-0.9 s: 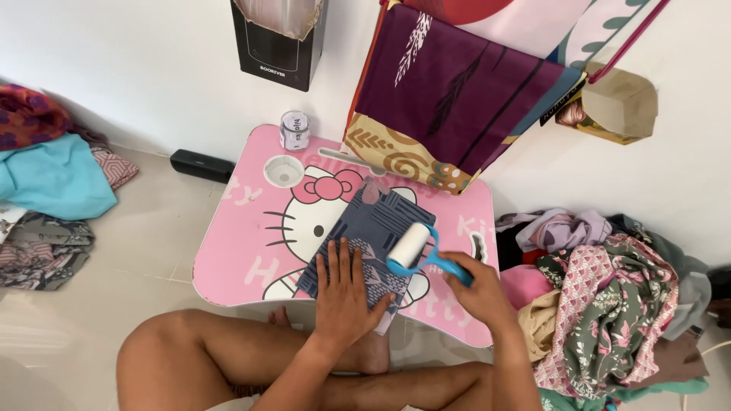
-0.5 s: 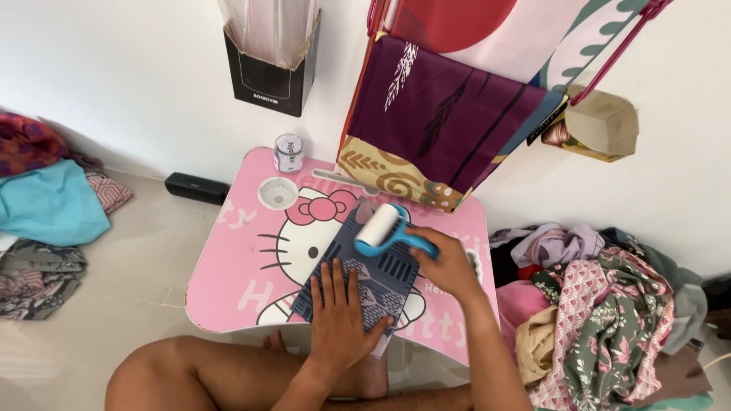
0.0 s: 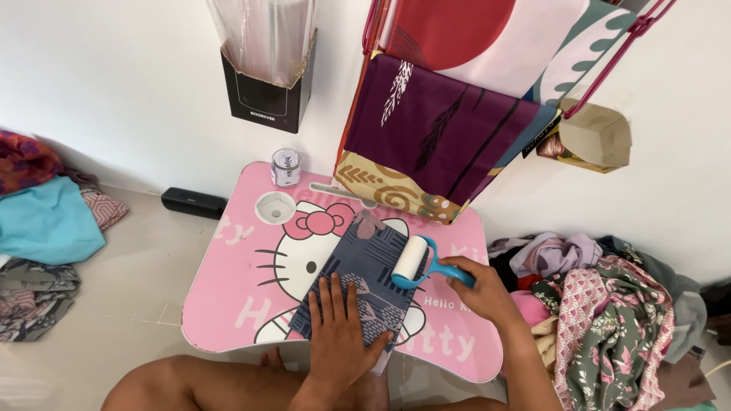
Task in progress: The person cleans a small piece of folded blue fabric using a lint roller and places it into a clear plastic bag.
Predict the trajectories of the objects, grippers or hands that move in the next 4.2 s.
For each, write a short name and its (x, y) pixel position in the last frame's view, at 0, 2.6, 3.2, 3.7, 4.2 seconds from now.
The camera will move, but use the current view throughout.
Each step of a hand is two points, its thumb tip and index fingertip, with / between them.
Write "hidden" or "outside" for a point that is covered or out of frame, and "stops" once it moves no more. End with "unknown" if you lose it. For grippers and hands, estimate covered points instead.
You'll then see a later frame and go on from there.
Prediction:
folded blue patterned fabric: (360, 282) (374, 281) (361, 304) (364, 309) (362, 318)
blue lint roller: (425, 265) (596, 166) stops
left hand: (393, 330)/(351, 282) (348, 322)/(354, 297) (319, 370)/(338, 327) (309, 372)/(336, 320) (317, 345)/(332, 323)
right hand: (453, 281)/(439, 262) (598, 191)/(642, 172) (384, 408)/(379, 317) (415, 357)/(387, 317) (419, 355)/(388, 329)

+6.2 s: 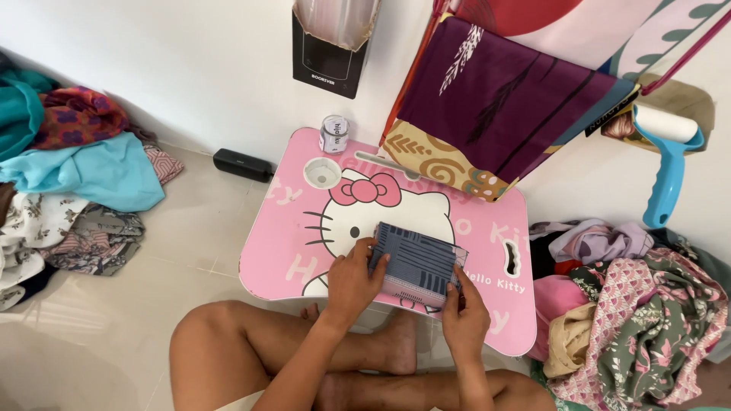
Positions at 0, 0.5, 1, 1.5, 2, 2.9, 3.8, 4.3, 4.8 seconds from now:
folded blue patterned fabric: (413, 267) (413, 264) (413, 264) (411, 278) (424, 263) (428, 270) (426, 266) stops
left hand: (385, 257)/(374, 244) (383, 255)/(373, 246) (382, 254)/(370, 246) (383, 279)/(366, 256) (424, 312)/(394, 280) (407, 277)/(396, 265) (404, 283)/(393, 267) (401, 295)/(392, 295) (410, 247)/(395, 252)
right hand: (453, 287)/(457, 267) (451, 287)/(457, 267) (452, 282)/(454, 264) (448, 283)/(455, 264) (443, 251)/(458, 229) (429, 249)/(412, 243) (452, 260)/(448, 241) (406, 321)/(437, 269) (350, 349)/(360, 317)

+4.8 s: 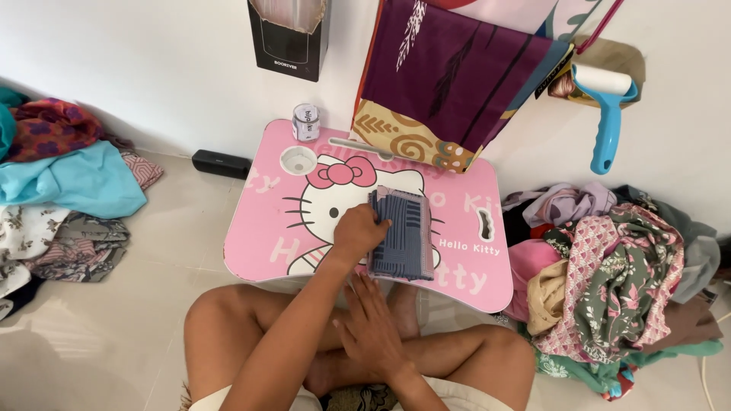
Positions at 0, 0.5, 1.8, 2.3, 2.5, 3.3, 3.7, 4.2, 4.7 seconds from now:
blue lint roller: (608, 103) (608, 103) (608, 103) (608, 103) (608, 103) (606, 104) (656, 133) (399, 244) (399, 229)
left hand: (388, 221)/(375, 228) (381, 222)/(375, 221) (377, 229)/(377, 203) (384, 236)/(383, 214) (390, 241)/(384, 214) (399, 248)/(382, 214) (412, 298)/(412, 268) (390, 297)/(399, 275) (389, 292)/(398, 276)
right hand: (338, 317)/(344, 286) (437, 246)/(443, 234) (424, 226)/(434, 218) (414, 230)/(421, 209) (405, 241)/(416, 214) (600, 133)/(639, 116) (636, 174)/(668, 154) (406, 268)/(408, 243) (407, 253)/(409, 230)

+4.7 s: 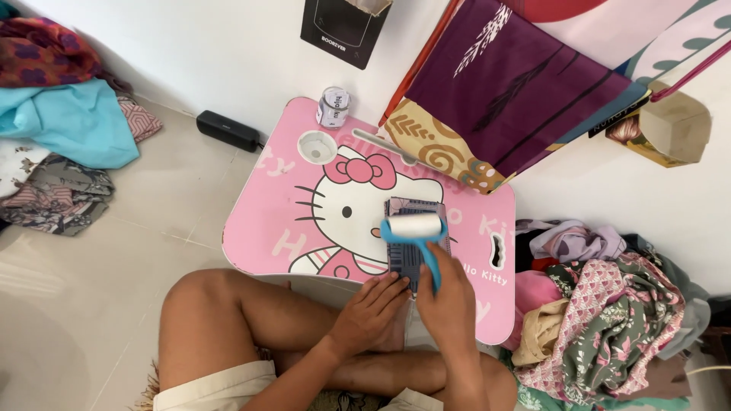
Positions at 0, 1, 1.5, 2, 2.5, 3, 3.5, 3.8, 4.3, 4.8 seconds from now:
folded blue patterned fabric: (412, 249) (415, 247) (418, 247) (414, 246) (391, 228) (376, 241) (362, 235) (364, 242) (363, 227) (364, 237)
blue lint roller: (418, 240) (443, 247) (425, 253) (426, 215) (495, 255) (496, 256) (404, 248) (371, 214) (379, 255) (378, 221)
left hand: (395, 305)/(408, 290) (392, 305)/(410, 290) (396, 305)/(409, 291) (402, 311)/(405, 288) (434, 255)/(408, 216) (419, 292)/(410, 257) (442, 307)/(426, 261) (426, 322)/(432, 260) (405, 302)/(421, 259) (409, 316)/(416, 277)
right hand: (425, 269)/(430, 244) (454, 271)/(457, 250) (435, 279)/(438, 254) (439, 238)/(439, 220) (501, 286)/(512, 268) (502, 288)/(512, 268) (427, 265)/(416, 247) (396, 230)/(384, 211) (402, 275)/(391, 252) (399, 246)/(389, 224)

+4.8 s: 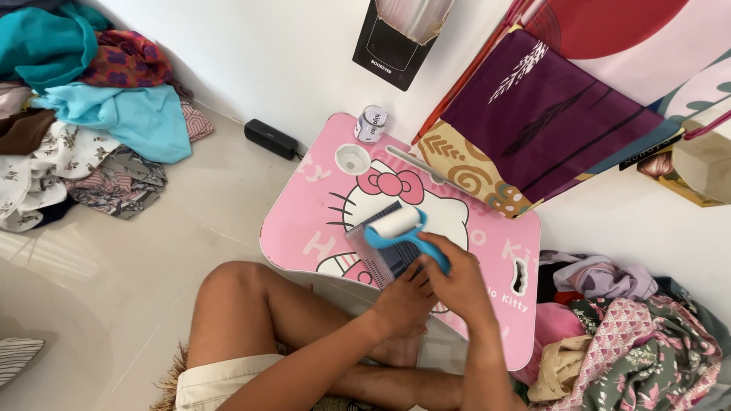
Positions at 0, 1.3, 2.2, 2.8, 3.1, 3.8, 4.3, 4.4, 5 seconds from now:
folded blue patterned fabric: (388, 249) (385, 252) (399, 257) (400, 259) (401, 262) (401, 263) (405, 257) (403, 259) (410, 257)
blue lint roller: (405, 233) (391, 231) (451, 293) (432, 306) (433, 253) (411, 267) (446, 305) (459, 303) outside
left hand: (426, 331)/(436, 293) (444, 323)/(439, 284) (394, 234)/(400, 210) (393, 233)/(400, 210) (396, 232)/(399, 212) (394, 232)/(400, 209) stops
right hand: (424, 257)/(416, 235) (413, 256)/(406, 233) (471, 319)/(464, 295) (457, 335)/(446, 310) (454, 280)/(445, 260) (436, 294)/(428, 271) (472, 338)/(462, 310) (486, 331)/(479, 305) outside

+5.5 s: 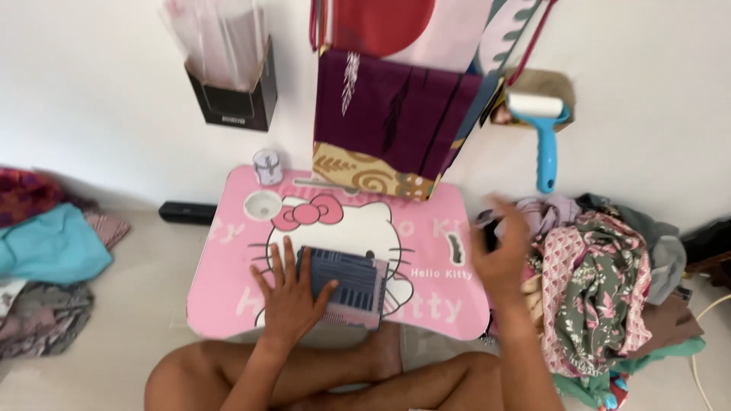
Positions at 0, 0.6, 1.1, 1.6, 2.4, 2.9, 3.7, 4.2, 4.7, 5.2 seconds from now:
folded blue patterned fabric: (340, 287) (338, 311) (351, 276) (353, 268) (341, 267) (333, 264) (335, 264) (325, 263) (332, 268) (325, 278)
blue lint roller: (543, 124) (543, 124) (543, 124) (543, 124) (543, 124) (544, 111) (305, 273) (348, 262) (324, 246) (307, 266)
left hand: (334, 285)/(309, 246) (297, 335)/(318, 297) (320, 258)/(298, 239) (324, 260)/(311, 238) (420, 309)/(400, 265) (395, 309)/(395, 277) (382, 292)/(381, 294) (377, 298)/(382, 284) (379, 299)/(385, 285) (366, 293)/(370, 301)
right hand: (464, 230)/(487, 201) (388, 324)/(371, 303) (392, 274)/(400, 261) (388, 287)/(401, 270) (536, 226)/(545, 219) (545, 138)/(561, 111) (325, 286)/(307, 270) (367, 274)/(351, 260) (342, 256)/(327, 242) (328, 275)/(311, 263)

